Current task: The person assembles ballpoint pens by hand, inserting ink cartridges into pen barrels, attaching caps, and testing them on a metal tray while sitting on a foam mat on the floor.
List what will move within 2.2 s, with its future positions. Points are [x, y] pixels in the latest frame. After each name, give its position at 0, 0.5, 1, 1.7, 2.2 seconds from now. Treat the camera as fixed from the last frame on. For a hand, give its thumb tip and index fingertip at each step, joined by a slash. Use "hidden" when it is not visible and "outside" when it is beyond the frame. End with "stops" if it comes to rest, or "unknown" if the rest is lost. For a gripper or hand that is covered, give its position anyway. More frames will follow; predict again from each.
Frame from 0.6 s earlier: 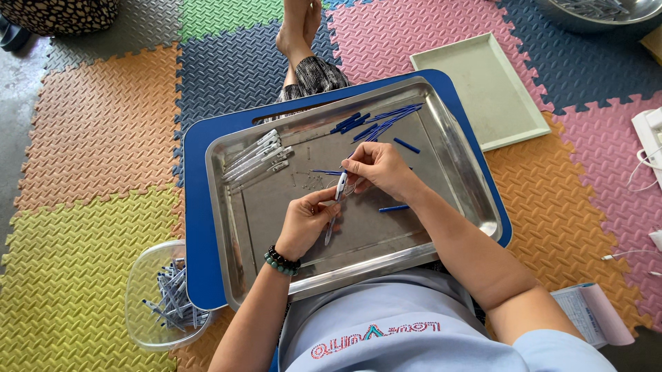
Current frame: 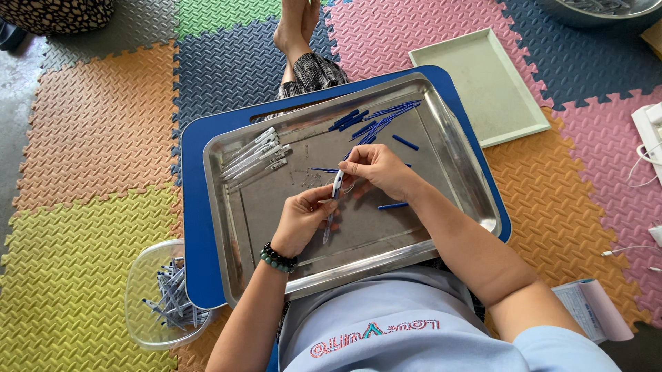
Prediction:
white and clear ballpoint pen: [334, 198] [335, 199] [160, 222] hidden hidden
white and clear pen barrel: [259, 176] [259, 176] [259, 176] [256, 168] [319, 198]
left hand: [336, 205]/[335, 188] [337, 205]/[337, 188] [171, 233]/[160, 215] [266, 175]/[268, 164] [322, 191]/[322, 164]
right hand: [338, 165]/[343, 173] [339, 163]/[340, 168] [324, 171]/[320, 171] [327, 185]/[324, 177] [339, 154]/[339, 147]

